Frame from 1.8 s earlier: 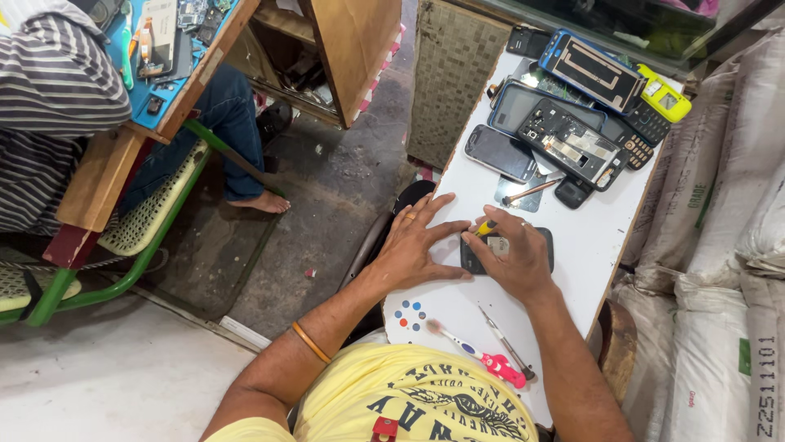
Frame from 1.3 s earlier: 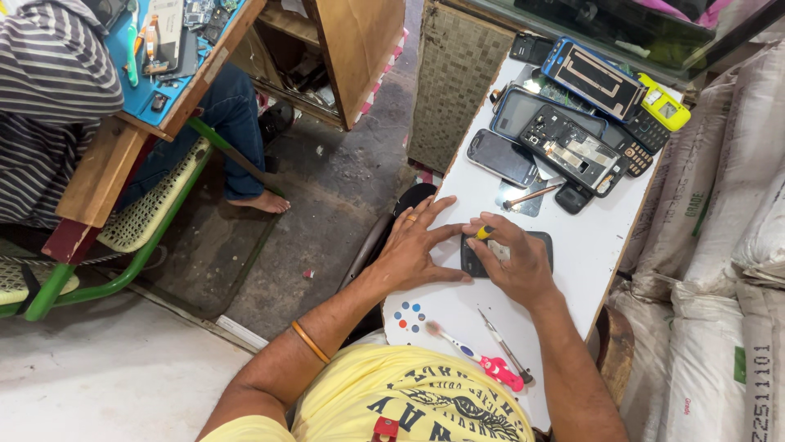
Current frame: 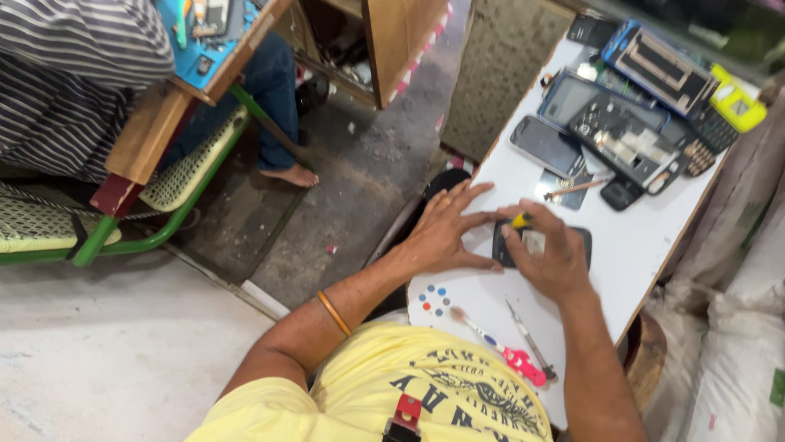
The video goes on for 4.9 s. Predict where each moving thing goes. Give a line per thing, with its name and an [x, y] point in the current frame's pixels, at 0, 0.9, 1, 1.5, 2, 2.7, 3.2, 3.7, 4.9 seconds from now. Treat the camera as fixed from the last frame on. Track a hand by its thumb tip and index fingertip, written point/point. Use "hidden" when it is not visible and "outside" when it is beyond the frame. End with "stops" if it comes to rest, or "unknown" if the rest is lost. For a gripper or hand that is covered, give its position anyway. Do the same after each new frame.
yellow and black screwdriver: [521, 221] [524, 217] [524, 218] [573, 208] [576, 205] [562, 208] [552, 210] [545, 216] [558, 209]
right hand: [504, 233]/[528, 204] [504, 228]/[534, 198] [503, 226]/[531, 199] [546, 210]/[606, 189] [551, 210]/[614, 188] [538, 213]/[595, 192] [533, 210]/[583, 195] [524, 215]/[570, 201] [535, 206]/[593, 192]

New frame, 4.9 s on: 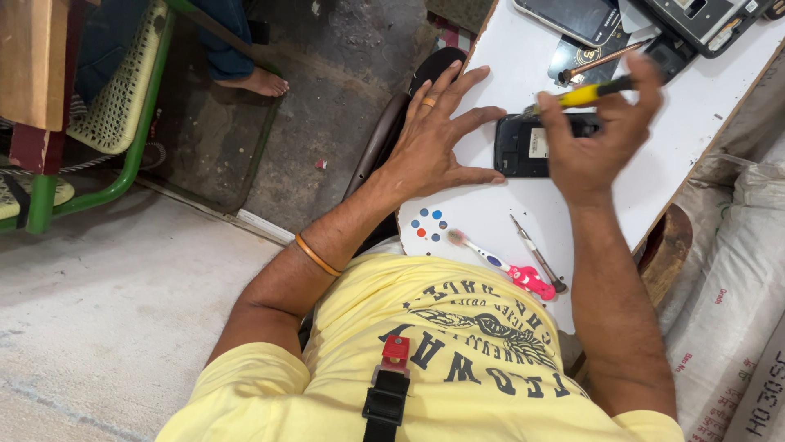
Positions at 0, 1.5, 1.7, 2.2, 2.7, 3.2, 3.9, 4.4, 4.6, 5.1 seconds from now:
left hand: [498, 187]/[500, 121] [506, 139]/[505, 134] [508, 140]/[505, 137] [512, 150]/[506, 135] [515, 155]/[511, 132] [512, 153]/[513, 123] [516, 155]/[515, 129] [516, 151]/[514, 129] [515, 150]/[515, 129] [515, 148]/[513, 136]
right hand: [548, 95]/[631, 63] [581, 103]/[648, 39] [581, 101]/[645, 45] [581, 102]/[641, 51] [574, 107]/[634, 56] [579, 105]/[626, 60] [592, 104]/[622, 78] [598, 106]/[618, 85] stops

